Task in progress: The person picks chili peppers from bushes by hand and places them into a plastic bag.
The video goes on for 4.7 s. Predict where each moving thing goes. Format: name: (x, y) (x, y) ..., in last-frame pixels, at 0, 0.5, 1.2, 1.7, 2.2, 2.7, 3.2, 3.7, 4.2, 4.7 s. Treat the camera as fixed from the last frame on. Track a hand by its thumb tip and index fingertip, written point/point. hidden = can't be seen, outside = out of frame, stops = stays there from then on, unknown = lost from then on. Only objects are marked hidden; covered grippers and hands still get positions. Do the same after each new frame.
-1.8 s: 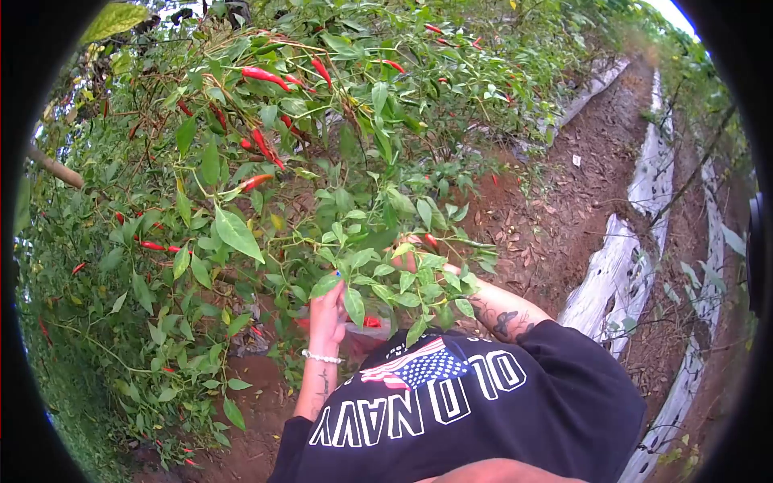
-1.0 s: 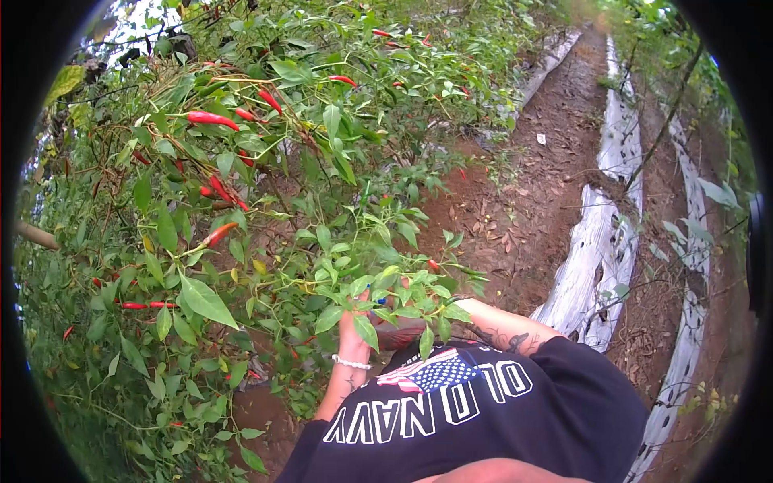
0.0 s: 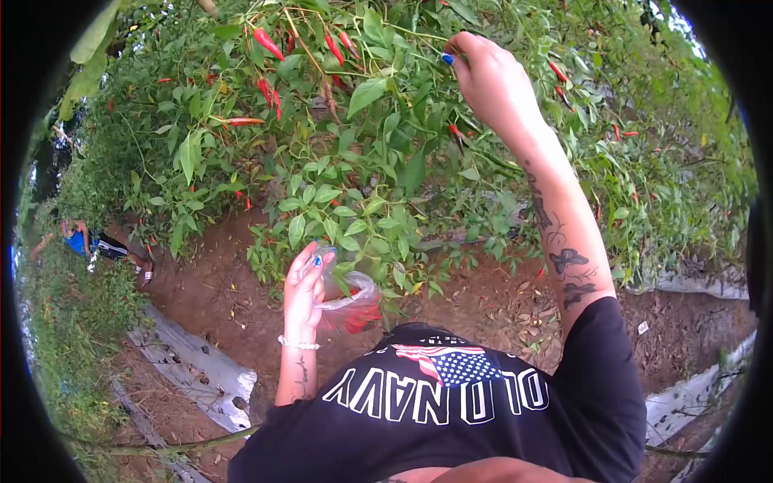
clear plastic bag of chilies: (348, 302) (347, 319) (288, 314) (254, 280) (271, 276) (288, 272) (283, 285) (265, 297) (265, 306) (256, 304)
large red chili pepper: (268, 43) (268, 43) (268, 43) (283, 53) (282, 61) (281, 70) (279, 81) (318, 300) hidden hidden
small handful of red chilies: hidden hidden hidden hidden hidden hidden hidden (167, 136) (188, 144) (203, 109)
left hand: (315, 259)/(314, 246) (319, 287)/(330, 274) (266, 279)/(284, 275) (195, 209)/(217, 193) unknown
right hand: (457, 54)/(456, 43) (439, 43)/(445, 35) outside (251, 19)/(278, 11) outside outside (267, 58)/(275, 56) (294, 286)/(293, 295) (192, 125)/(190, 117) (201, 94)/(205, 94)

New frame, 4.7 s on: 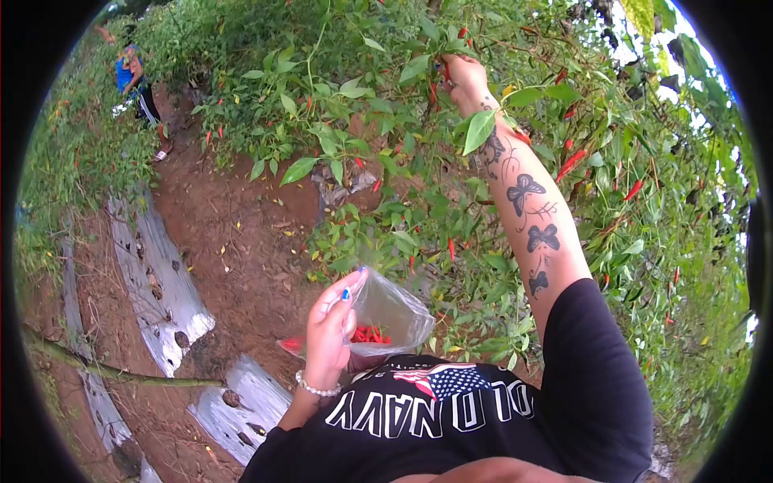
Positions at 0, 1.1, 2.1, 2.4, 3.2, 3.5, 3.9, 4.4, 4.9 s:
clear plastic bag of chilies: (386, 316) (399, 337) (403, 343) (402, 347) (405, 349) (403, 348) (398, 347) (394, 345) (387, 342)
small handful of red chilies: (444, 72) (460, 71) (448, 54) (448, 62) (440, 74) hidden hidden hidden hidden
left hand: (348, 296)/(356, 274) (365, 312)/(376, 295) (368, 320)/(378, 305) (368, 324)/(379, 309) (371, 326)/(383, 312) (370, 325)/(383, 312) (368, 325)/(379, 313) (365, 323)/(379, 312) (354, 322)/(366, 310)
right hand: (442, 54)/(443, 57) (460, 54)/(456, 57) (466, 46)/(462, 36) (468, 55)/(468, 52) (453, 63)/(450, 50) (442, 67)/(442, 56) (459, 75)/(459, 65) (444, 95)/(458, 90) (427, 82)/(440, 89)

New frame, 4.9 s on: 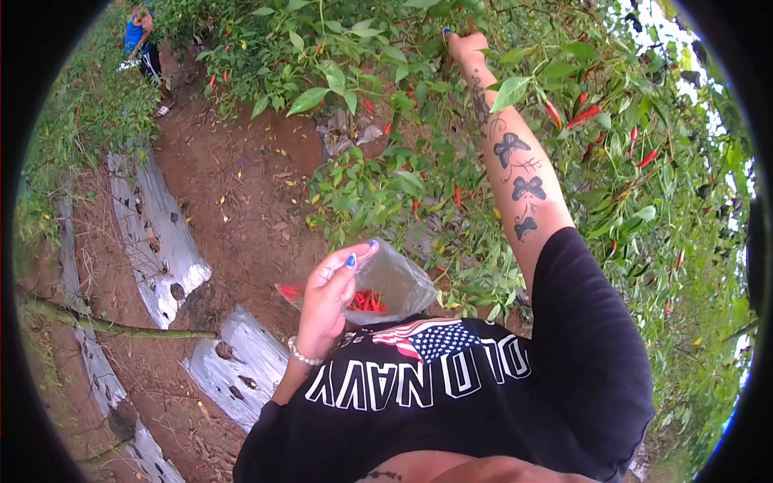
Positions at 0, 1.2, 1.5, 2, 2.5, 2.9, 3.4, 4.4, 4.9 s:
clear plastic bag of chilies: (386, 285) (388, 297) (397, 300) (407, 306) (407, 310) (409, 312) (395, 303) (403, 309) (405, 318)
left hand: (352, 260)/(366, 249) (346, 272)/(355, 260) (359, 269)/(368, 258) (380, 270)/(386, 254) (385, 274)/(395, 254) (391, 263)/(403, 253) (380, 259)/(394, 250) (397, 260)/(407, 251) (404, 264)/(417, 261)
right hand: (444, 33)/(457, 40) (518, 118)/(524, 114) (507, 122)/(510, 128) (536, 114)/(539, 118) (509, 99)/(510, 90) (516, 115)/(512, 114) (482, 101)/(487, 98) (481, 68)/(494, 76) (514, 132)/(507, 137)

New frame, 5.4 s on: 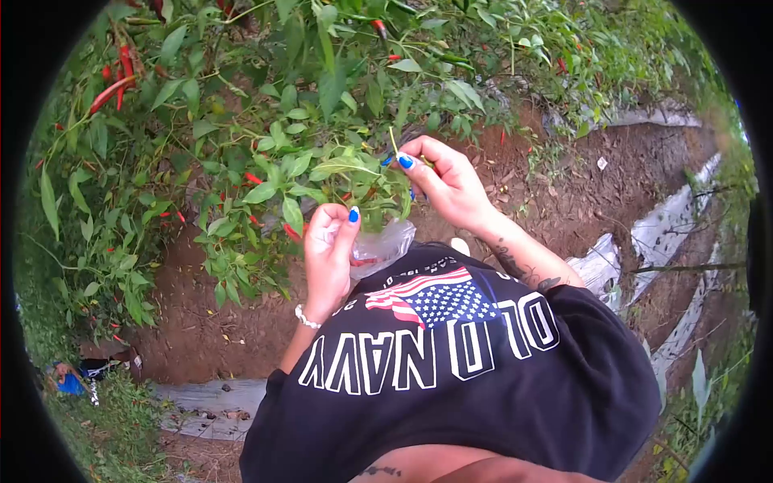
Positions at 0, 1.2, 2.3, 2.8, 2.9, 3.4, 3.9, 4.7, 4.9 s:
clear plastic bag of chilies: (379, 248) (553, 167) (533, 158) (538, 165) (537, 166) (532, 159) (535, 153) (527, 135) (514, 137)
leafy chili sprig: (356, 169) (529, 131) hidden hidden hidden hidden hidden hidden hidden
small red chili pepper: hidden hidden (516, 133) (515, 131) (526, 135) (539, 136) (556, 129) hidden hidden
left hand: (353, 216)/(353, 216) (523, 135)/(527, 133) (510, 145)/(496, 135) (517, 155)/(503, 146) (518, 156)/(503, 147) (507, 148)/(494, 140) (527, 154)/(506, 130) (514, 143)/(488, 118) (496, 147)/(469, 122)
right hand: (404, 163)/(398, 167) (561, 114)/(555, 110) (535, 125)/(531, 122) (511, 121)/(505, 122) (518, 124)/(511, 126) (531, 127)/(529, 130) (546, 125)/(537, 118) (508, 169)/(498, 162) (533, 157)/(516, 149)

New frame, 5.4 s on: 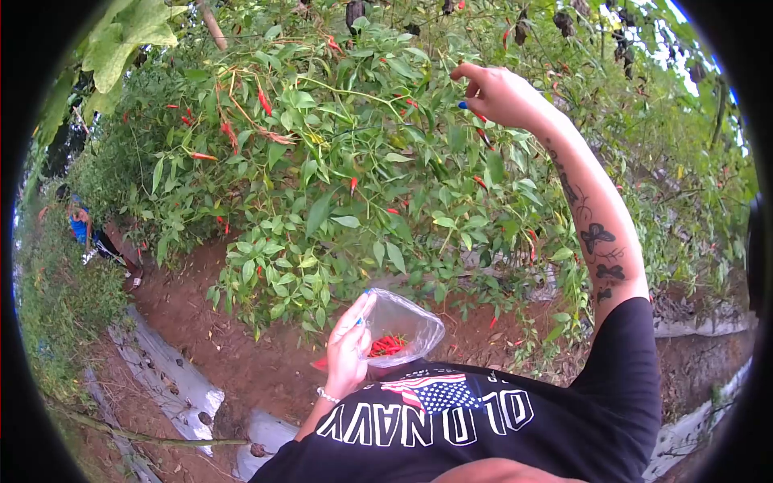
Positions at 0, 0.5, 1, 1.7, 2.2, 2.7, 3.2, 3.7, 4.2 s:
clear plastic bag of chilies: (396, 330) (380, 338) (381, 341) (390, 335) (392, 332) (370, 327) (358, 323) (351, 325) (337, 327)
plump red chili pepper: (479, 116) hidden hidden (514, 100) hidden hidden hidden hidden hidden
left hand: (362, 325)/(362, 297) (342, 335)/(343, 308) (344, 334)/(348, 310) (355, 330)/(358, 306) (355, 327)/(358, 304) (337, 327)/(340, 304) (328, 322)/(332, 300) (319, 326)/(322, 304) (313, 325)/(316, 305)
right hand: (472, 97)/(462, 79) (464, 84)/(457, 89) (477, 90)/(467, 80) (497, 80)/(490, 77) (509, 83)/(500, 72) (425, 90)/(413, 88) (385, 95)/(391, 88) (397, 73)/(400, 60) (413, 64)/(425, 77)

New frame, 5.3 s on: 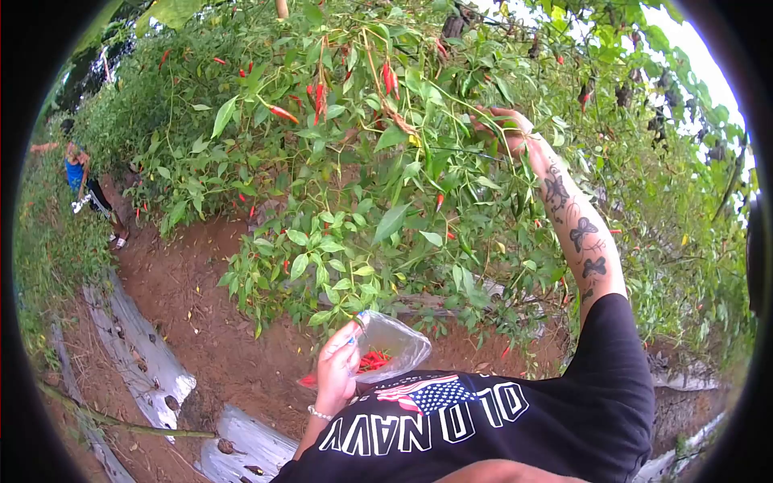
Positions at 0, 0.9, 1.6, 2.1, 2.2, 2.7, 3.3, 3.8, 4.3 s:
clear plastic bag of chilies: (389, 347) (394, 340) (394, 341) (385, 343) (383, 342) (363, 336) (316, 341) (299, 349) (301, 343)
left hand: (352, 343)/(353, 321) (366, 337)/(369, 314) (369, 335)/(375, 313) (367, 336)/(374, 311) (365, 339)/(374, 313) (344, 332)/(350, 310) (297, 338)/(302, 317) (281, 350)/(283, 331) (282, 339)/(285, 322)
right hand: (490, 109)/(476, 108) (480, 120)/(473, 113) (485, 100)/(478, 90) (523, 97)/(514, 88) (554, 75)/(538, 62) (353, 88)/(338, 93) (297, 103)/(296, 101) (294, 85)/(298, 81) (298, 94)/(304, 95)

